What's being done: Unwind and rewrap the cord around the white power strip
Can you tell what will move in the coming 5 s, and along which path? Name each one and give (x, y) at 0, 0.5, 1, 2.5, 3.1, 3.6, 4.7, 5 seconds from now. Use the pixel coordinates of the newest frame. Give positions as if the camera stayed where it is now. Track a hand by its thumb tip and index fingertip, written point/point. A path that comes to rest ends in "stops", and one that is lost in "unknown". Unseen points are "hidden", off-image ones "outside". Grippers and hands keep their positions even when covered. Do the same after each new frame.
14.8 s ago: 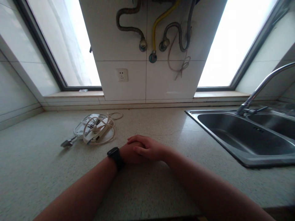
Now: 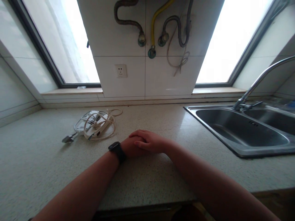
white power strip with cream cord: (101, 128) (101, 128) (101, 128) (108, 120) (108, 120) (109, 121) (129, 123) (126, 123)
right hand: (136, 145)/(129, 137) (136, 145)/(129, 137) (136, 143)/(129, 135) (137, 143)/(133, 141) (139, 139)/(134, 141) (139, 139)/(135, 141) (149, 119)/(153, 104) (146, 121)/(147, 116)

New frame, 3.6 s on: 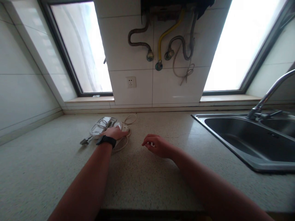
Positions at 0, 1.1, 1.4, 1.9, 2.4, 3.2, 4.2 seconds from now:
white power strip with cream cord: (120, 128) (139, 130) (136, 130) (138, 128) (144, 131) (153, 128) (155, 128)
left hand: (128, 132)/(120, 130) (138, 125)/(140, 121) (132, 121)/(140, 122) unknown
right hand: (147, 146)/(143, 147) (156, 127)/(160, 113) (154, 128)/(154, 124) (138, 153)/(143, 131) (139, 148)/(142, 131) (143, 140)/(149, 125) (148, 137)/(154, 121)

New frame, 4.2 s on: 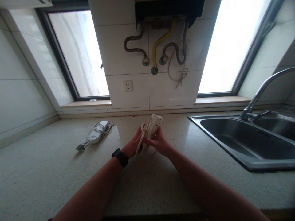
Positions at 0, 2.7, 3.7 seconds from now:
white power strip with cream cord: (151, 131) (139, 127) (148, 132)
left hand: (146, 133)/(148, 123) (139, 135)/(135, 122) (141, 129)/(139, 122)
right hand: (144, 140)/(150, 124) (150, 135)/(151, 130) (146, 138)/(146, 129)

